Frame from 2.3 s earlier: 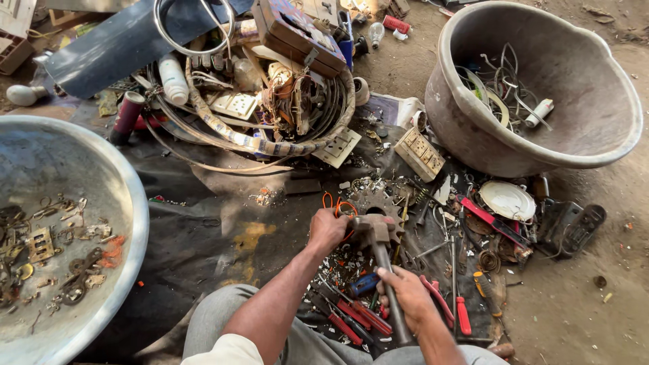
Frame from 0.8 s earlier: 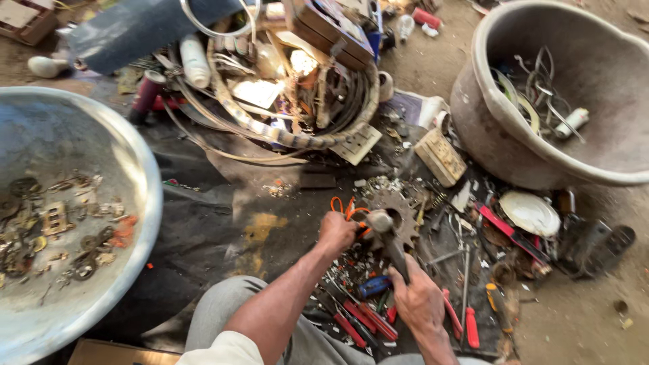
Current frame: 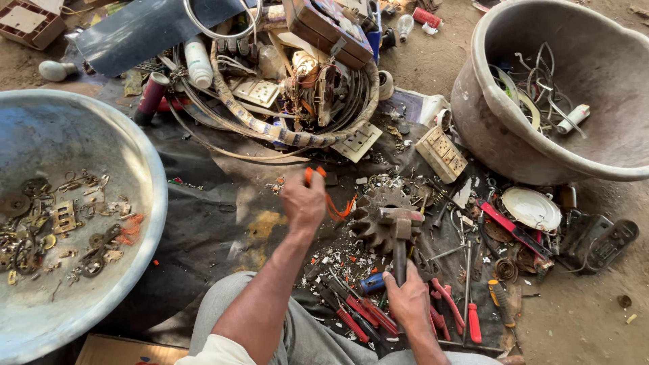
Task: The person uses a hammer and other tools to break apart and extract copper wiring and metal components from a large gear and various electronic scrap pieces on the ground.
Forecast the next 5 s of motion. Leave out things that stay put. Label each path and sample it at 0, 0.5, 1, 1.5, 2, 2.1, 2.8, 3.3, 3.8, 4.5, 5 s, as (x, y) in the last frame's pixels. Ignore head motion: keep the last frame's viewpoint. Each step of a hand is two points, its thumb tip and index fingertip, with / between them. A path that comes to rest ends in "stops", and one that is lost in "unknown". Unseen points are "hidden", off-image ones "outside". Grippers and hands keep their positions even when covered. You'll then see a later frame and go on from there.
orange wire: (331, 198) (275, 163) (271, 166) (330, 213) (419, 342) (433, 346) hidden hidden hidden hidden hidden
small metal ring: hidden hidden hidden hidden hidden hidden hidden (400, 184) (448, 194) hidden hidden
left hand: (315, 175)/(317, 180) (302, 163)/(303, 164) (298, 163)/(293, 164) (321, 179)/(321, 184) (325, 180)/(317, 178) (318, 173)/(309, 177) (321, 172)/(315, 170) (328, 173)/(322, 173) (336, 184)/(329, 183) (344, 183)/(336, 181) (340, 179)/(333, 179)
right hand: (387, 272)/(404, 261) (345, 214)/(346, 208) (339, 197)/(342, 190) (339, 240)/(334, 236) (428, 329)/(433, 324) (424, 306)/(422, 300) (380, 177)/(383, 181) (400, 179)/(397, 175) (454, 194)/(453, 193) (455, 197)/(457, 195) (371, 178)/(377, 183)

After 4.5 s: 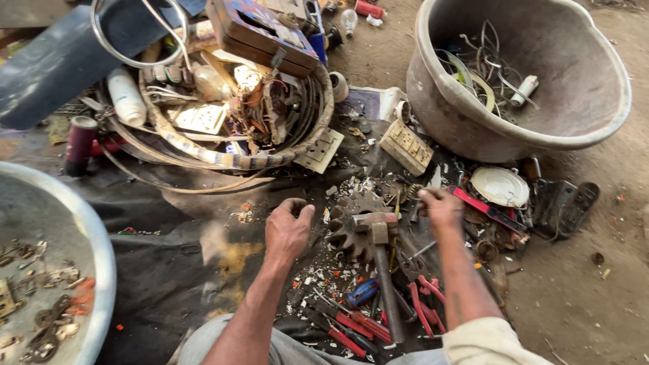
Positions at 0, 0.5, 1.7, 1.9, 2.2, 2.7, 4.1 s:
copper transformer coil: (259, 101) (259, 101) (259, 101) (259, 101) (265, 95) (310, 209) (345, 234)
beige multi-socket board: (407, 148) (407, 148) (355, 136) (361, 137) stops
left hand: (310, 205)/(302, 203) (304, 204)/(298, 202) (278, 191)/(267, 186) (248, 168)/(244, 163) (255, 171)/(251, 168) (272, 193)/(293, 186) (348, 259)/(344, 248)
right hand: (428, 191)/(430, 188) (338, 193)/(345, 197) (351, 140)/(370, 136) (306, 145)/(320, 127) (277, 121)/(285, 122) (336, 224)/(323, 214) (393, 285)/(401, 269)

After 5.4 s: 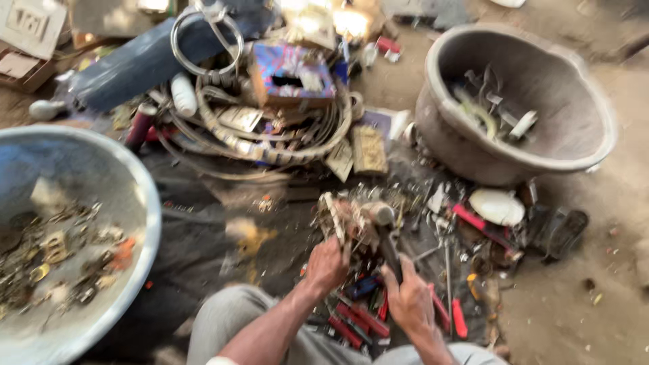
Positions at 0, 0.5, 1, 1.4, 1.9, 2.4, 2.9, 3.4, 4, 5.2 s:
metal hammer: (388, 243) (404, 241) (443, 247) (423, 237) (419, 240) (398, 236) (388, 240) (390, 235) (391, 240) (396, 283)
copper transformer coil: (347, 223) (349, 224) (349, 220) (345, 217) (348, 218) (347, 213) (343, 212) (346, 214) (344, 227) (337, 232)
left hand: (350, 242)/(345, 249) (347, 245)/(344, 250) (349, 243)/(341, 245) (341, 240)/(341, 243) (344, 239)/(338, 242) (347, 232)/(340, 234) (342, 227)/(340, 222) (338, 235)/(339, 229) (341, 236)/(341, 227) (324, 211)/(331, 219)
right hand: (387, 269)/(401, 256) (391, 266)/(404, 255) (415, 267)/(419, 262) (411, 272)/(416, 265) (411, 266)/(420, 255) (398, 261)/(407, 253) (391, 263)/(389, 260) (387, 259)/(397, 254) (393, 257)/(404, 248) (368, 258)/(369, 250)

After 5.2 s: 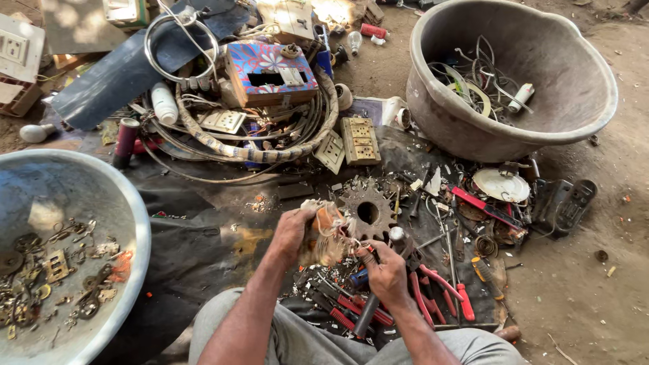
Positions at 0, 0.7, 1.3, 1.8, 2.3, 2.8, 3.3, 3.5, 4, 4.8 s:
copper transformer coil: (327, 228) (335, 225) (323, 227) (327, 229) (312, 221) (311, 230) (310, 230) (303, 229) (293, 226) (317, 248)
bunch of copper wire with paper insulation: hidden (350, 245) (332, 257) (343, 272) (341, 282) (409, 295) (328, 256) (329, 249) hidden hidden
left hand: (313, 207)/(322, 215) (309, 205)/(307, 218) (309, 195)/(298, 209) (316, 197)/(303, 213) (304, 191)/(293, 205) (304, 197)/(291, 190) (301, 219)/(291, 207) (290, 207)/(280, 202) (293, 205)/(281, 201) (311, 203)/(305, 218)
right hand: (362, 250)/(362, 241) (379, 239)/(376, 236) (356, 275)/(357, 278) (368, 317)/(367, 316) (390, 331)/(388, 332) (405, 299)/(398, 292) (338, 273)/(342, 254) (341, 265)/(348, 256) (300, 258)/(322, 228) (332, 273)/(340, 269)

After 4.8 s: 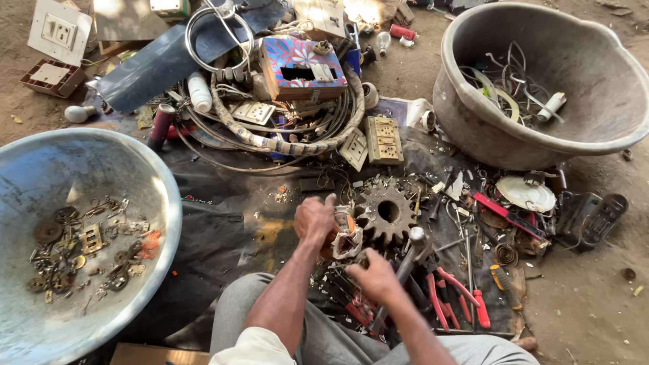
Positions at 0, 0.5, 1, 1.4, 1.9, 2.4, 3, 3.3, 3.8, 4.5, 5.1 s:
metal hammer: (407, 267) (407, 267) (407, 267) (407, 267) (407, 267) (407, 267) (407, 267) (407, 267) (414, 275) (367, 234) (367, 234)
copper transformer coil: (342, 235) (344, 245) (333, 240) (328, 219) (328, 219) (328, 219) (328, 219) (331, 219) (303, 174) (266, 194) (253, 204)
bunch of copper wire with paper insulation: hidden hidden (357, 290) (437, 310) (458, 234) (412, 259) hidden hidden hidden hidden hidden
left hand: (334, 196)/(327, 210) (341, 200)/(334, 215) (322, 187)/(316, 193) (312, 183)/(302, 188) (406, 244)/(411, 244) (404, 232)/(422, 255) (318, 222)/(317, 191) (334, 230)/(334, 194) (290, 169)/(289, 153) (274, 183)/(244, 177) (309, 196)/(310, 193)
right hand: (351, 266)/(359, 262) (345, 282)/(353, 283) (369, 324)/(367, 313) (441, 305)/(422, 279) (464, 229)/(461, 203) (399, 266)/(408, 240) outside/(600, 356) (535, 327)/(554, 303) (397, 268)/(406, 249) (329, 218)/(325, 204) (327, 206)/(328, 205)

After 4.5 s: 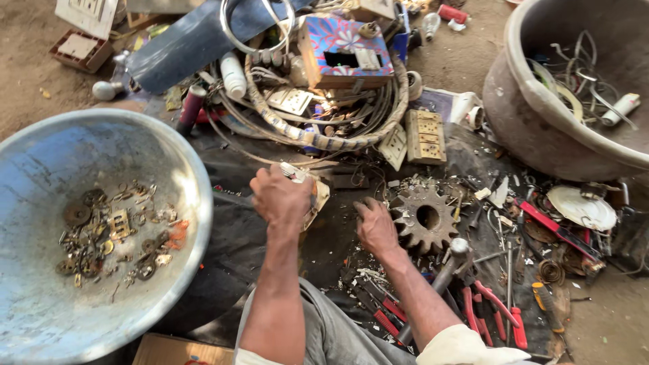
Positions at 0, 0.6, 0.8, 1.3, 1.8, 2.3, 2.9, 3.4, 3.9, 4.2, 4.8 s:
copper transformer coil: (303, 193) (285, 199) stops
left hand: (310, 180)/(279, 171) (344, 196)/(344, 192) (340, 203)/(339, 201) (341, 203)/(339, 203) (352, 196)/(349, 194) (344, 207)/(339, 209) (354, 210)/(346, 207) (361, 210)/(359, 213) (354, 214)/(349, 215) (355, 217)/(355, 220) (372, 199)/(373, 194)
right hand: (361, 218)/(358, 203) (360, 206)/(360, 205) (387, 214)/(380, 207) (355, 230)/(360, 226) (371, 235)/(372, 232) (384, 234)/(379, 234) (373, 225)/(376, 227) (408, 219)/(409, 217) (410, 218)/(415, 218) (429, 219)/(429, 218) (389, 254)/(395, 242)

